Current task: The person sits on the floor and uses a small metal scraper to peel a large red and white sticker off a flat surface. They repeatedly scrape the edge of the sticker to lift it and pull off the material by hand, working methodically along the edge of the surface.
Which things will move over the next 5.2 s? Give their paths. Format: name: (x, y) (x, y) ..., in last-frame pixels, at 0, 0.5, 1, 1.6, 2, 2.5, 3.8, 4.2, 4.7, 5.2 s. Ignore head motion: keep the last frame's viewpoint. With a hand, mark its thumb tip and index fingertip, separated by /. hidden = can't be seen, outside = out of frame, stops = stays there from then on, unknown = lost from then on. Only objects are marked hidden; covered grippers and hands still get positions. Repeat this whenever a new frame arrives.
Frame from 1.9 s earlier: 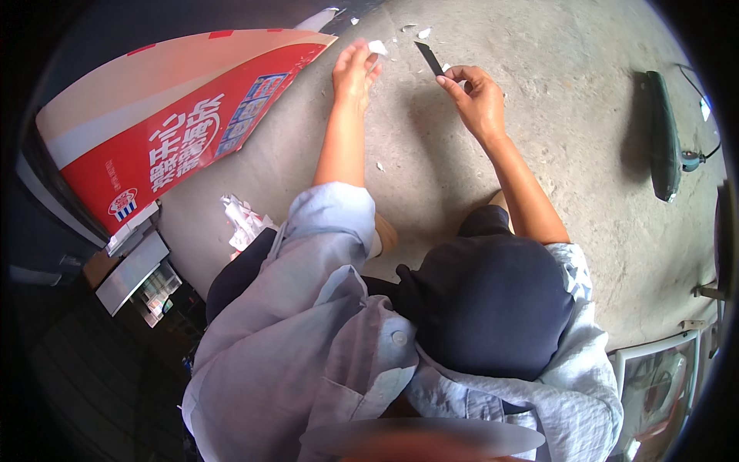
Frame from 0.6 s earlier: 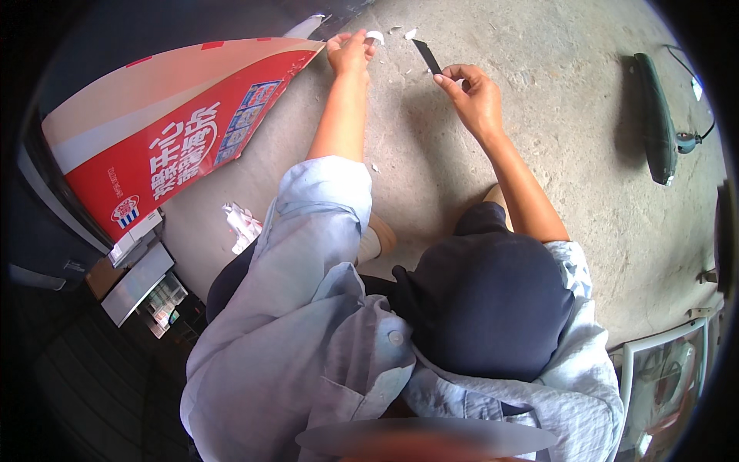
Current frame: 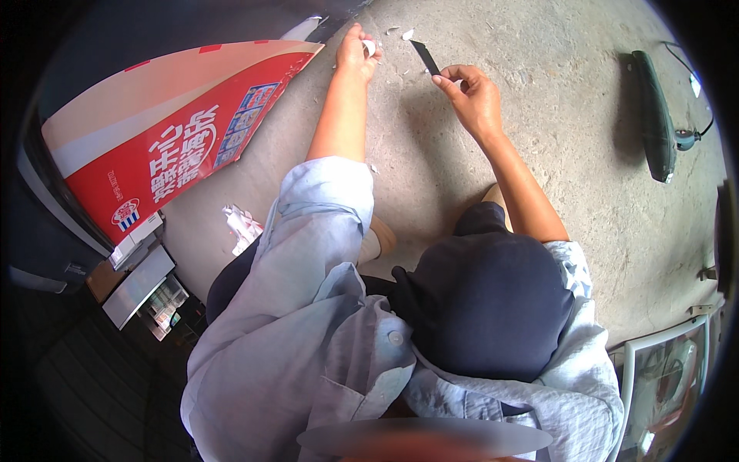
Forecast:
black metal scraper blade: (425, 58) (427, 60) (426, 60) (430, 59) (437, 60) (446, 54) (461, 45) (460, 45) (467, 43) (443, 67)
larger white sticker scrap: (369, 47) (371, 33) (367, 43) (377, 34) (374, 26) (393, 32) hidden (390, 34) (412, 60) (335, 135)
left hand: (356, 22)/(360, 33) (354, 15)/(355, 16) (355, 27)/(354, 32) (350, 17)/(356, 16) (353, 11)/(359, 11) (417, 37)/(417, 33) (393, 13)/(391, 13) (372, 7)/(370, 8) (427, 24)/(429, 27) (292, 76)/(320, 80)
right hand: (434, 80)/(442, 77) (436, 81)/(442, 79) (436, 81)/(443, 80) (440, 81)/(446, 78) (446, 81)/(454, 81) (451, 75)/(458, 76) (463, 68)/(470, 70) (461, 68)/(468, 70) (466, 67)/(470, 69) (445, 91)/(452, 93)

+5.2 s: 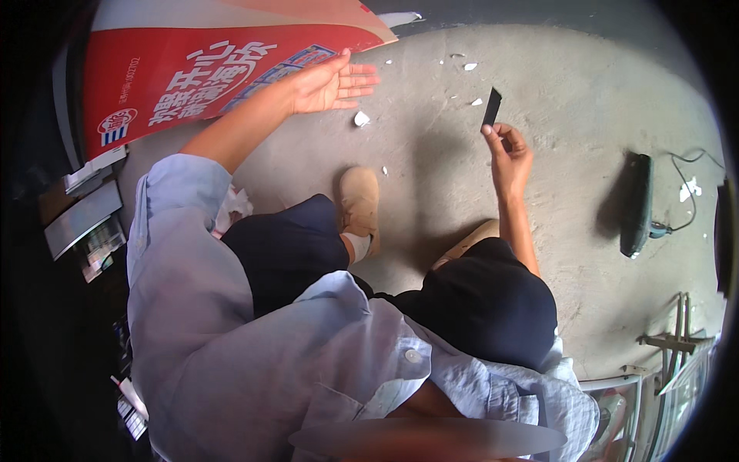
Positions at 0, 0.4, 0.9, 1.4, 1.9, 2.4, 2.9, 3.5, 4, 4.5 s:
black metal scraper blade: (492, 107) (520, 127) (388, 57) (382, 75) (386, 75) (381, 72) (375, 69) stops
left hand: (353, 53)/(371, 68) (431, 119)/(447, 89) (381, 53)/(383, 56) (376, 66)/(373, 75) (379, 66)/(377, 74) (375, 64)/(372, 71) (367, 63)/(365, 66) stops
right hand: (485, 128)/(488, 132) (529, 151)/(536, 148) (443, 32)/(443, 36) (434, 15)/(433, 28) (431, 20)/(431, 28) (425, 23)/(424, 31) (432, 24)/(431, 31) (421, 22)/(429, 24) (418, 26)/(428, 29) (417, 29)/(428, 32)

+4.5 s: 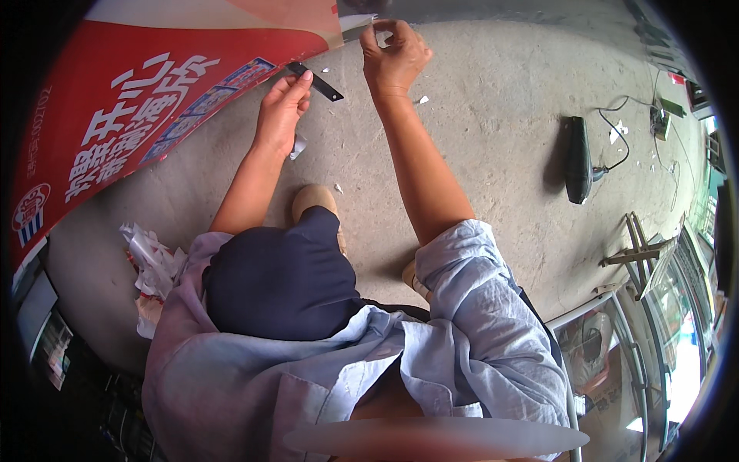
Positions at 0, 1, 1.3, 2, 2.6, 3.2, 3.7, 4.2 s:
small white sticker strip: (372, 22) (363, 33) (364, 48) (374, 54) (369, 66) (372, 72) stops
right hand: (364, 31)/(377, 34) (361, 37)/(381, 30) (359, 54)/(365, 45) (381, 62)/(372, 62) (375, 68)/(369, 62) (379, 66)/(376, 73) (404, 68)/(396, 72) (396, 60)/(388, 67)

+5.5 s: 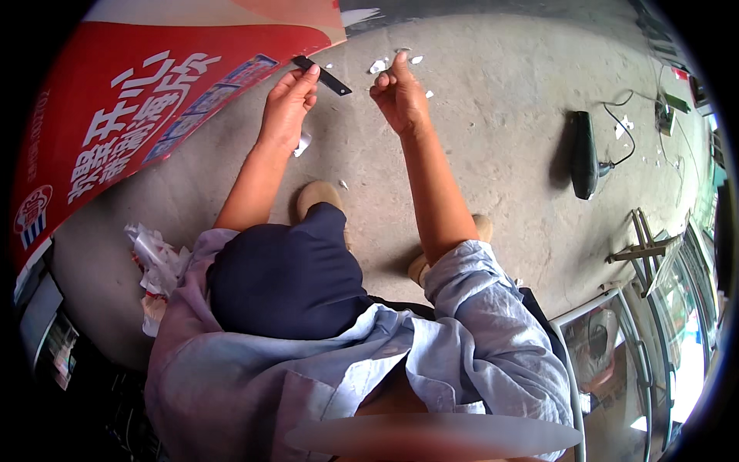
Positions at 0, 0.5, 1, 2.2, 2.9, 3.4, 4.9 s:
black metal scraper blade: (323, 76) (320, 76) (346, 59) (378, 8) (363, 16) (368, 10) (345, 18)
left hand: (315, 68)/(312, 73) (313, 68)/(310, 66) (343, 54)/(338, 43) outside/(353, 5) outside/(358, 1) (369, 0)/(364, 3) outside/(369, 2)
right hand: (401, 53)/(392, 77) (369, 68)/(379, 61) (359, 68)/(361, 67) (389, 8)/(397, 6) (372, 17)/(382, 13) (378, 15)/(389, 13) (349, 21)/(356, 22)

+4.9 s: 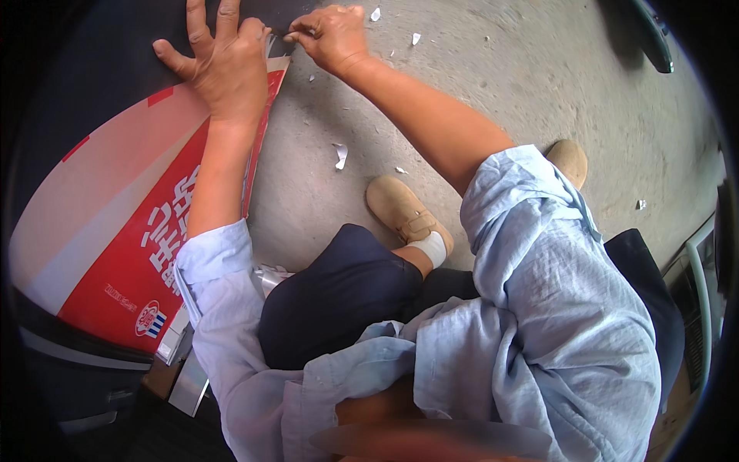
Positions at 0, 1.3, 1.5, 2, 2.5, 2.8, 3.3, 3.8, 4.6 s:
black metal scraper blade: (281, 36) (289, 48) (303, 68) (345, 129) (350, 131) (348, 131) (350, 129) stops
left hand: (258, 19)/(253, 30) (259, 49)/(253, 55) (275, 106)/(268, 105) (328, 130)/(321, 129) stops
right hand: (286, 36)/(294, 30) (288, 55)/(296, 45) (297, 60)/(303, 51) (284, 35)/(293, 26) (296, 38)/(302, 34) (287, 34)/(294, 27) (283, 31)/(292, 26) (285, 51)/(289, 45) (278, 31)/(287, 26)

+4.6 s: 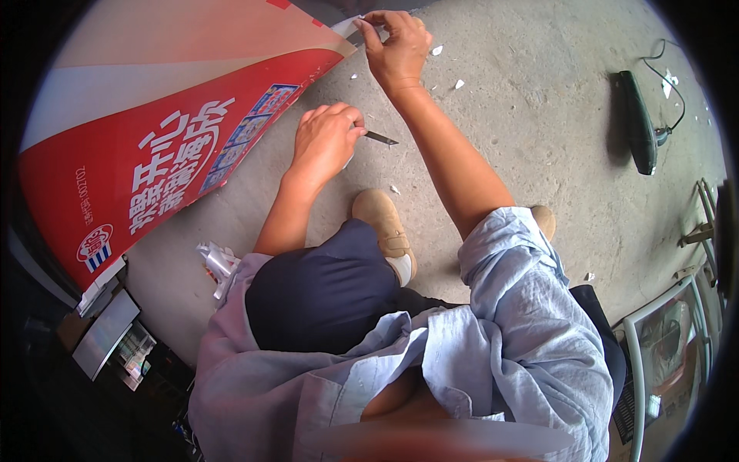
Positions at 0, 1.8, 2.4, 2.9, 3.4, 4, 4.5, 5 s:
right hand: (358, 23)/(367, 23) (359, 31)/(363, 26) (357, 51)/(359, 43) (365, 34)/(376, 38) (362, 26)/(370, 24) (355, 39)/(364, 36) (350, 53)/(360, 49) (365, 34)/(377, 38)

